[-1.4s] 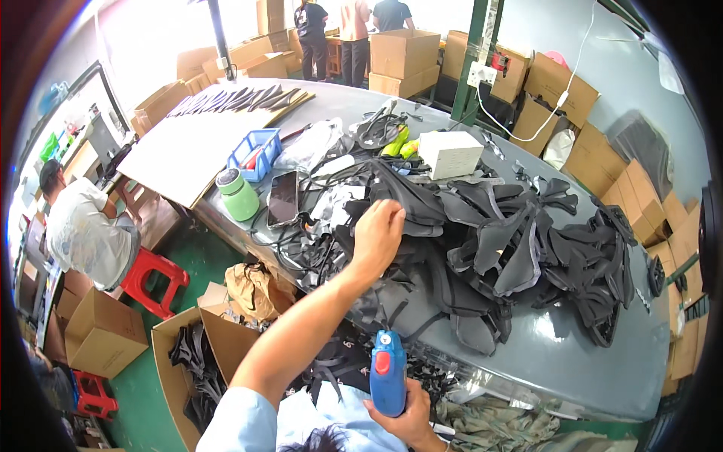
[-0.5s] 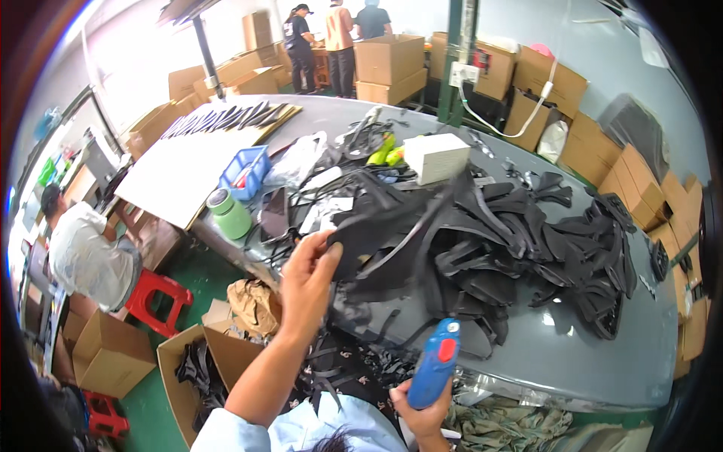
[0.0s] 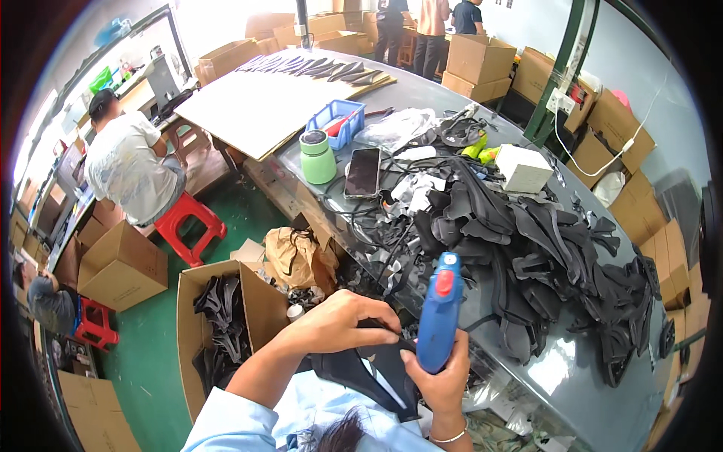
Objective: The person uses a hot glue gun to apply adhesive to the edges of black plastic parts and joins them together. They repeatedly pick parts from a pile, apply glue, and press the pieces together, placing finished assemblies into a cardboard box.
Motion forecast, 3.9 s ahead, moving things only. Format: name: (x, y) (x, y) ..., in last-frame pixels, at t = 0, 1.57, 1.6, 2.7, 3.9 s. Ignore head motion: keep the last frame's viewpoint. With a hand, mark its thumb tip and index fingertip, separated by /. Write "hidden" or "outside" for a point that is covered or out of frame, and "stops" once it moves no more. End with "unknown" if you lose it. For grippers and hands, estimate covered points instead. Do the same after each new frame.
blue handheld glue gun tool: (439, 314) (366, 350) (371, 345) (453, 286) (360, 355)
black V-shaped plastic part: (367, 371) (319, 331) (322, 329) (324, 344) (258, 340)
left hand: (391, 343)/(395, 322) (334, 327)/(331, 302) (335, 330)/(333, 303) (338, 342)/(376, 321) (261, 339)/(284, 284)
right hand: (405, 354)/(437, 332) (358, 387)/(389, 355) (360, 385)/(392, 353) (413, 330)/(438, 302) (353, 397)/(381, 361)

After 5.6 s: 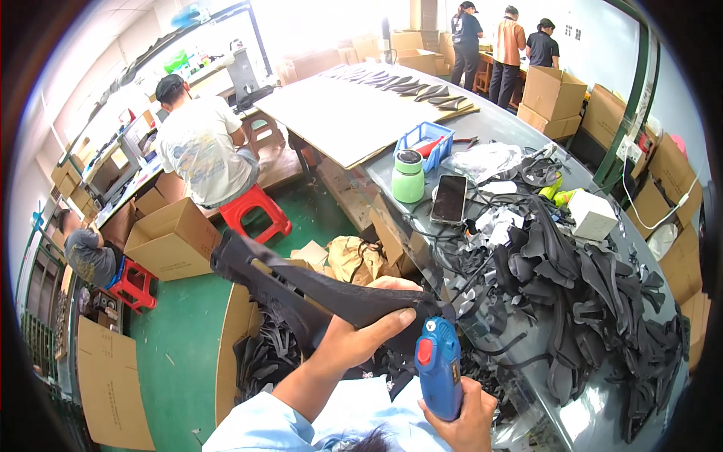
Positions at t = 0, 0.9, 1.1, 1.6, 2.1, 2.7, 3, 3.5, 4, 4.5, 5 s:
blue handheld glue gun tool: (438, 368) (432, 379) (435, 378) (443, 363) (437, 371) (433, 375) (438, 376) (421, 382) (413, 378) (426, 370) (432, 370)
black V-shaped plastic part: (328, 296) (375, 316) (379, 323) (389, 316) (340, 325) (330, 332) (312, 289) (307, 274) (334, 285) (354, 295) (362, 312)
left hand: (411, 312)/(418, 293) (427, 340)/(434, 322) (424, 349)/(431, 329) (420, 355)/(450, 318) (381, 307)/(380, 280) (400, 329)/(408, 309) (385, 322)/(398, 309) (384, 340)/(397, 330) (397, 345)/(420, 318) (365, 284)/(360, 257) (386, 311)/(381, 285)
right hand: (425, 406)/(458, 377) (411, 424)/(443, 387) (412, 425)/(444, 387) (416, 408)/(452, 372) (421, 412)/(454, 379) (425, 414)/(454, 382) (436, 412)/(458, 384) (426, 418)/(445, 390) (414, 414)/(435, 385) (424, 406)/(446, 380) (415, 411)/(447, 380)

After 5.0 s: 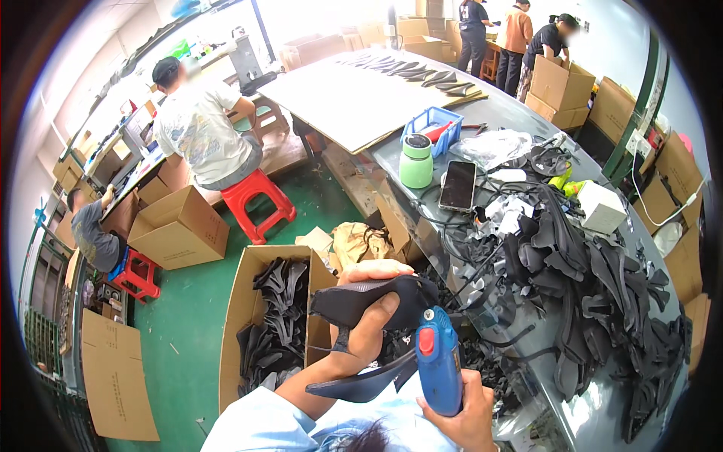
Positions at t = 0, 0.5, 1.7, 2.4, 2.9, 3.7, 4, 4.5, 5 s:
blue handheld glue gun tool: (438, 362) (437, 359) (538, 305) (503, 312) (501, 311) (527, 306) (500, 308) (502, 308) (501, 302)
black V-shaped plastic part: (367, 303) (370, 305) (419, 355) (384, 344) (388, 342) (386, 343) (377, 350) stops
left hand: (393, 302)/(387, 273) (399, 307)/(406, 282) (429, 391)/(446, 345) (425, 354)/(440, 333) (417, 347)/(435, 333) (420, 346)/(434, 328) (426, 356)/(434, 335) (418, 345)/(428, 330) (417, 350)/(430, 335)
right hand: (421, 404)/(454, 372) (435, 393)/(458, 370) (485, 344)/(516, 327) (471, 354)/(503, 335) (467, 357)/(502, 333) (483, 351)/(506, 327) (472, 355)/(500, 333) (466, 356)/(497, 330) (464, 352)/(491, 328)

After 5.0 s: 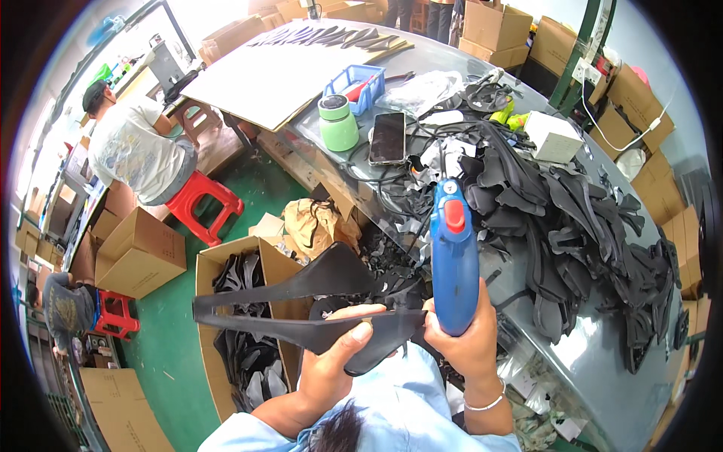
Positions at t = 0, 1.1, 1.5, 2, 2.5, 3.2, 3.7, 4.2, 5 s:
blue handheld glue gun tool: (454, 258) (461, 257) (448, 267) (453, 263) (433, 268) (436, 267) (439, 261) (391, 332) (390, 340)
black V-shaped plastic part: (322, 333) (329, 339) (321, 341) (320, 334) (320, 339) (320, 331) (316, 321) (259, 320) (252, 340)
left hand: (364, 330)/(379, 308) (363, 339)/(380, 316) (361, 338)/(372, 312) (351, 332)/(369, 312) (360, 337)/(375, 313) (355, 326)/(371, 308) (327, 319)/(349, 297) (267, 321)/(268, 279) (283, 337)/(294, 296)
right hand: (423, 320)/(449, 288) (432, 326)/(442, 290) (426, 328)/(451, 295) (428, 329)/(445, 297) (421, 329)/(446, 292) (426, 330)/(449, 290) (416, 333)/(434, 289) (381, 377)/(412, 338) (385, 377)/(414, 346)

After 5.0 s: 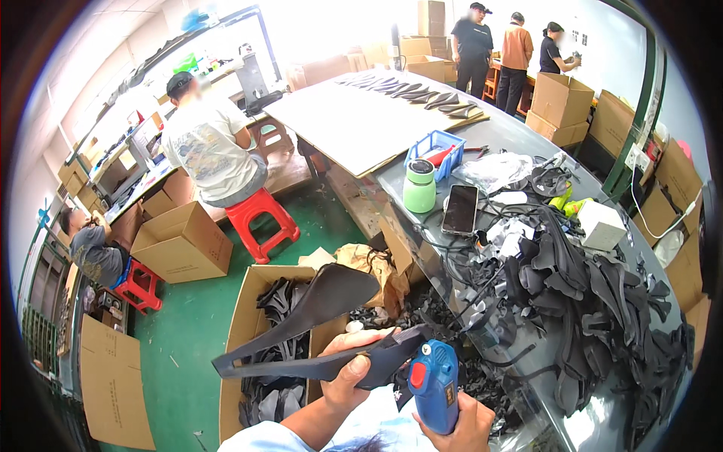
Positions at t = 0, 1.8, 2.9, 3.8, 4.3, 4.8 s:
blue handheld glue gun tool: (435, 386) (458, 373) (459, 373) (518, 386) (524, 408) (561, 394)
black V-shaped plastic part: hidden hidden hidden hidden (600, 323) (560, 296)
left hand: (358, 365)/(375, 333) (342, 346)/(346, 347) outside (521, 301)/(523, 305) (596, 321)/(587, 322) (518, 308)/(520, 305)
right hand: (421, 418)/(455, 394) (438, 410)/(467, 387) (441, 410)/(467, 389) (476, 408)/(502, 401) (483, 419)/(509, 416) (530, 397)/(545, 398)

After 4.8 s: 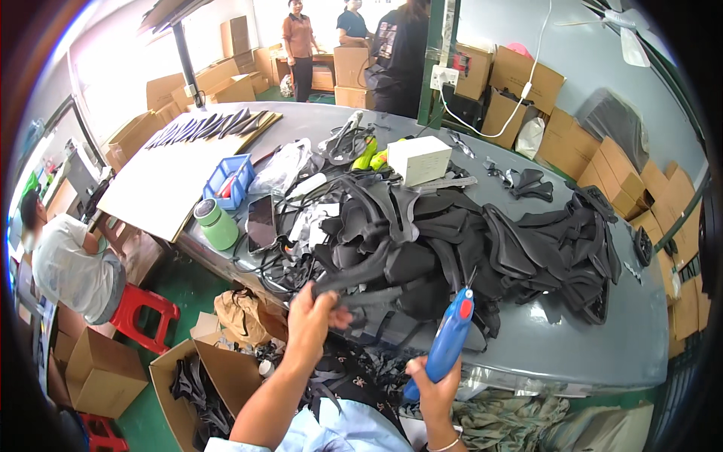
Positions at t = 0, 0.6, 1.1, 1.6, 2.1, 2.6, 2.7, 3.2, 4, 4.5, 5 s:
blue handheld glue gun tool: (447, 340) (427, 328) (430, 328) (369, 304) (326, 328) (337, 320) (332, 322) (333, 326) (328, 324) (325, 326) (331, 324)
black V-shaped plastic part: (375, 258) (387, 209) (349, 221) (308, 366) (289, 393) (280, 395) (277, 393) (269, 388) stops
left hand: (332, 295)/(337, 289) (397, 232)/(378, 238) (338, 266)/(334, 248) (319, 413)/(323, 395) (245, 382)/(282, 376) (220, 382)/(256, 371) (218, 381)/(255, 371) (206, 380)/(253, 368) (204, 381)/(255, 376) (204, 382)/(252, 375) (204, 382)/(249, 376)
right hand: (412, 362)/(434, 352) (394, 354)/(414, 345) (396, 362)/(417, 346) (342, 351)/(371, 330) (325, 371)/(347, 339) (328, 372)/(338, 344) (321, 375)/(335, 345) (317, 373)/(341, 343) (317, 372)/(336, 344) stops

